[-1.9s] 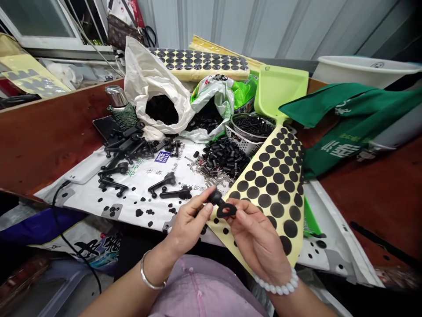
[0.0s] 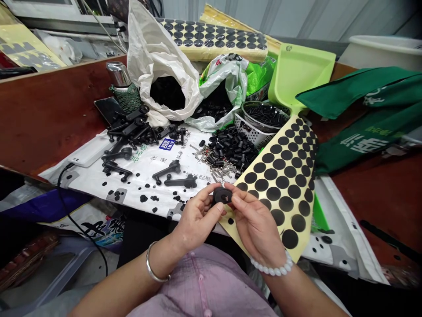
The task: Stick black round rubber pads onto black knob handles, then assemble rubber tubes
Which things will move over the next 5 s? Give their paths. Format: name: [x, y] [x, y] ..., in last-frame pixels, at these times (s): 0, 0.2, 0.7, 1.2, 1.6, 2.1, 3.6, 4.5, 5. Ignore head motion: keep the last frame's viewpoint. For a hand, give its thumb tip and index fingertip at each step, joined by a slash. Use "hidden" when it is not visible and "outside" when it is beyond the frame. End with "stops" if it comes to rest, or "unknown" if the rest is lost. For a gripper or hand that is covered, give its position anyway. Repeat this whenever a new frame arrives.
black knob handle: [218, 201] [217, 201] [215, 203] [213, 205] [218, 208] [221, 206] [217, 207] stops
black round rubber pad: [223, 195] [221, 195] [219, 194] [217, 193] [222, 199] [225, 200] [225, 204] stops
left hand: [226, 203]/[223, 186] [224, 200]/[221, 185] [220, 199]/[219, 186] [218, 196]/[217, 185] [226, 207]/[220, 190] [229, 210]/[222, 192] [225, 214]/[222, 190] [229, 225]/[223, 189] [233, 224]/[227, 190]
right hand: [234, 195]/[232, 196] [233, 196]/[232, 197] [232, 196]/[229, 195] [224, 213]/[224, 192] [234, 199]/[232, 200] [239, 203]/[236, 207] [238, 199]/[232, 194] [239, 203]/[231, 196] [241, 203]/[232, 197]

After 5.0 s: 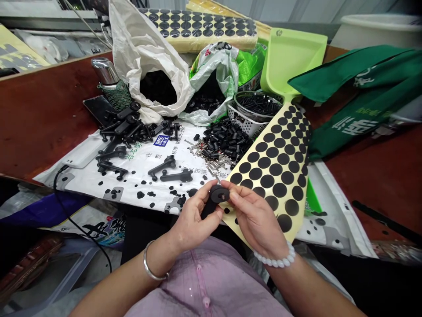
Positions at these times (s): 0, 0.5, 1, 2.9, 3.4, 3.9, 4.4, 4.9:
black knob handle: [213, 199] [213, 198] [212, 196] [175, 170] outside hidden hidden hidden
black knob handle: [162, 166] [162, 166] [162, 166] [175, 169] outside hidden hidden hidden
black knob handle: [177, 177] [177, 177] [177, 177] [180, 173] outside hidden hidden hidden
left hand: [226, 211]/[220, 181] [219, 201]/[218, 181] [216, 197]/[215, 182] [178, 181]/[174, 169] outside [104, 244]/[105, 226] [260, 239]/[267, 202] [253, 232]/[262, 203]

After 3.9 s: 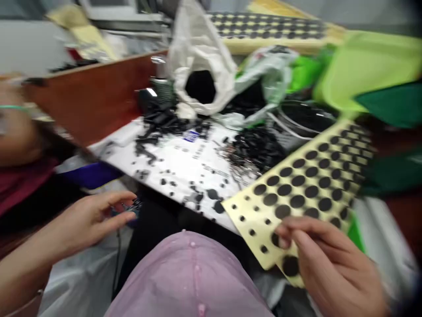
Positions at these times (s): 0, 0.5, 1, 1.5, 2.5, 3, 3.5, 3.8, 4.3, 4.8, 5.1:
black knob handle: [144, 151] [144, 151] [144, 151] [144, 151] [144, 151] [142, 147] [232, 210] [237, 208] [228, 205] [237, 205] [238, 206]
black round rubber pad: hidden [288, 238] [281, 235] [282, 236] hidden hidden hidden [259, 179] [267, 195] [243, 204] [242, 206]
left hand: [135, 212]/[138, 198] [282, 263]/[300, 226] [274, 253]/[292, 226] [276, 253]/[291, 225] [277, 258]/[286, 217] [146, 152]/[154, 147] [226, 227]/[246, 221] [234, 212]/[238, 211] [240, 212]/[238, 194] [242, 221]/[242, 195] [243, 223]/[246, 195]
right hand: [298, 238]/[296, 228] [320, 266]/[318, 252] [289, 241]/[286, 229] [291, 240]/[293, 234] unknown

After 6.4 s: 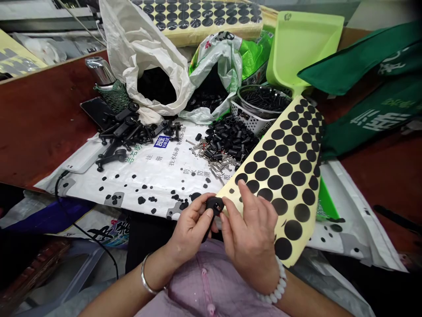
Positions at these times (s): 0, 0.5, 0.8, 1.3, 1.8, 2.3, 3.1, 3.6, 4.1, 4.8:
black knob handle: [212, 214] [211, 219] [205, 227] [188, 195] [162, 165] stops
black round rubber pad: hidden hidden hidden hidden hidden hidden [237, 213] [270, 187] [269, 190] [267, 186]
yellow sheet of black round pads: [280, 166] [280, 166] [280, 166] [280, 166] [280, 166] [287, 167] [280, 181] [283, 180] [283, 180] [280, 178]
left hand: [214, 210]/[215, 196] [214, 207]/[220, 202] [219, 207]/[220, 210] [200, 188]/[202, 189] [201, 171]/[192, 158] [257, 184]/[254, 180] [243, 181]/[239, 193] [260, 198]/[256, 192] stops
right hand: [226, 212]/[223, 198] [220, 209]/[218, 207] [214, 216]/[212, 214] [274, 199]/[270, 195] [253, 187]/[251, 182] [260, 184]/[256, 173] [249, 221]/[241, 228] [270, 205]/[267, 193] [268, 203]/[266, 191] [268, 201]/[265, 186]

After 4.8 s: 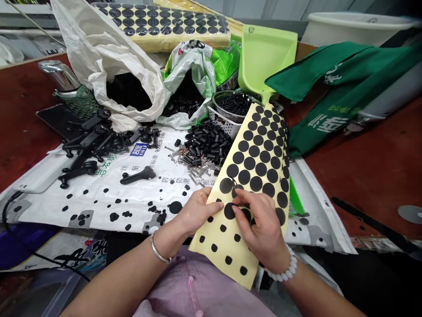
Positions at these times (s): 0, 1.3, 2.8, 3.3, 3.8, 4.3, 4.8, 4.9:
black knob handle: [79, 171] [79, 171] [79, 171] [77, 172] [149, 176] [167, 192] [183, 205] [182, 206]
black round rubber pad: [237, 192] [220, 210] hidden hidden [209, 211] [197, 209] [192, 203] [191, 203]
yellow sheet of black round pads: [248, 183] [238, 174] stops
left hand: [231, 205]/[228, 196] [219, 211]/[223, 199] [206, 186]/[206, 176] [83, 176]/[87, 172] [154, 182]/[150, 167] [179, 196]/[176, 186] [191, 213]/[192, 190] [190, 214]/[192, 190]
right hand: [240, 206]/[235, 192] [230, 212]/[233, 192] unknown

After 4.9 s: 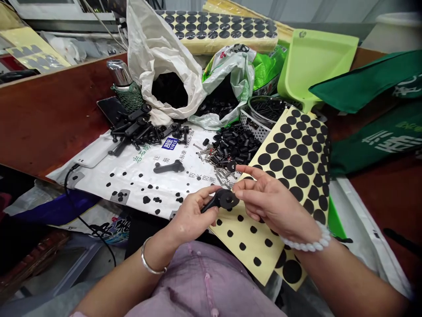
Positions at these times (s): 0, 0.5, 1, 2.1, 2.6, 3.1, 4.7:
black round rubber pad: [228, 200] [229, 200] [232, 200] [232, 201] [232, 203] [230, 202] [218, 198]
left hand: [220, 211]/[223, 188] [220, 214]/[226, 189] [221, 215]/[227, 190] [230, 214]/[228, 192] [231, 214]/[229, 193] [227, 209]/[228, 192] [216, 201]/[215, 190]
right hand: [234, 189]/[237, 168] [234, 189]/[236, 169] [239, 189]/[240, 169] [239, 192]/[242, 171] [238, 192]/[241, 172] [236, 194]/[243, 173] [236, 198]/[251, 169]

